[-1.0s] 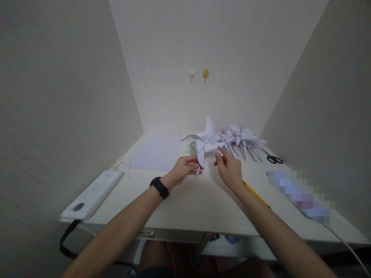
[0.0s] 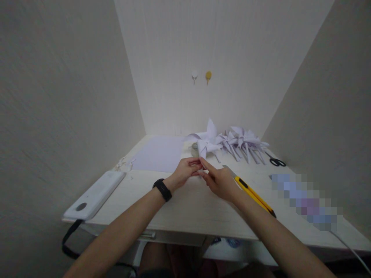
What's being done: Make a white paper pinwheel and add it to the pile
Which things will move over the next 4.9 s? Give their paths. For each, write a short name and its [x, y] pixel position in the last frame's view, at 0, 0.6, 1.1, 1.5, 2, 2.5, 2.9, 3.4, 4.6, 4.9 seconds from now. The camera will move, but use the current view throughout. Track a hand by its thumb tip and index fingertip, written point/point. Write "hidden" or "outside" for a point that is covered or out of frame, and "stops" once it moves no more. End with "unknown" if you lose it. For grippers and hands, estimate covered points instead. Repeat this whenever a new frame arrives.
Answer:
white paper pinwheel: [206, 142] [201, 140] [198, 146] [198, 146] [205, 159] [207, 157] [209, 160] [209, 159] [215, 152] [218, 149]
left hand: [205, 166]/[204, 162] [204, 164]/[204, 160] [196, 156]/[195, 148] [201, 161]/[201, 157] [203, 164]/[205, 162] [208, 165]/[207, 161] [209, 166]/[207, 160] [206, 163]/[203, 156] [212, 168]/[205, 152] [208, 165]/[209, 167]
right hand: [203, 172]/[200, 160] [201, 170]/[201, 170] [206, 171]/[207, 172] [206, 167]/[204, 163] [212, 161]/[210, 156] [211, 163]/[213, 160] [212, 164]/[214, 163] [213, 161]/[214, 157] [219, 156]/[218, 156] [228, 151]/[227, 152]

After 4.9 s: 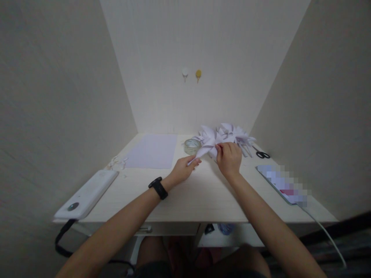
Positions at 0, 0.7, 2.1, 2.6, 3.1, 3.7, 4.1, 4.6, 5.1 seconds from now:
white paper pinwheel: [209, 144] [209, 142] [204, 140] [205, 138] [197, 136] [187, 136] [187, 138] [194, 135] [199, 133]
left hand: [200, 160]/[201, 162] [200, 166]/[199, 164] [196, 165]/[195, 162] [199, 165]/[197, 162] [198, 163]/[197, 161] [197, 162]/[196, 160] [197, 164]/[196, 161] [188, 148]/[189, 152] [186, 152]/[182, 145]
right hand: [217, 146]/[217, 147] [225, 144]/[223, 138] [215, 146]/[215, 148] [206, 152]/[204, 151] [206, 157]/[204, 147] [197, 161]/[197, 160] [196, 165]/[194, 160] [201, 164]/[200, 158] [204, 160]/[205, 157]

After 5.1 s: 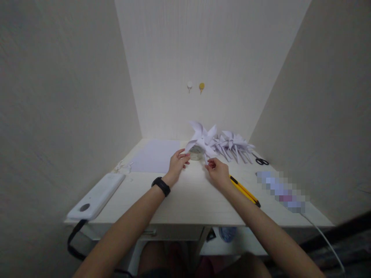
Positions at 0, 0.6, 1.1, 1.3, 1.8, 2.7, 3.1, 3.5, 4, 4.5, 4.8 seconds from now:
white paper pinwheel: [202, 140] [220, 143] [218, 142] [217, 142] stops
left hand: [191, 157]/[186, 150] [190, 162]/[192, 157] [192, 163]/[194, 159] [191, 164]/[194, 159] [192, 164]/[195, 160] [194, 164]/[195, 160] [194, 163]/[195, 161] [193, 163]/[195, 161] [192, 164]/[195, 161] [191, 167]/[196, 165] [193, 169]/[197, 167]
right hand: [207, 165]/[207, 162] [226, 160]/[226, 158] [222, 158]/[223, 159] [219, 157]/[221, 159] [216, 157]/[218, 159] [216, 156]/[219, 162] [216, 157]/[218, 159] [215, 157]/[217, 160] [213, 156]/[216, 161] [216, 155]/[219, 158] [220, 166]/[219, 164]

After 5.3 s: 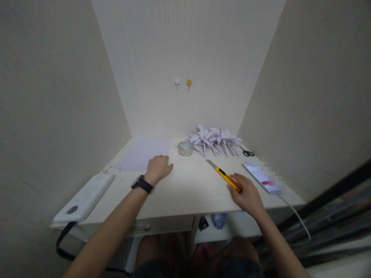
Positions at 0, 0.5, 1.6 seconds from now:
left hand: [172, 163]/[169, 161] [169, 167]/[162, 167] [178, 178]/[172, 183]

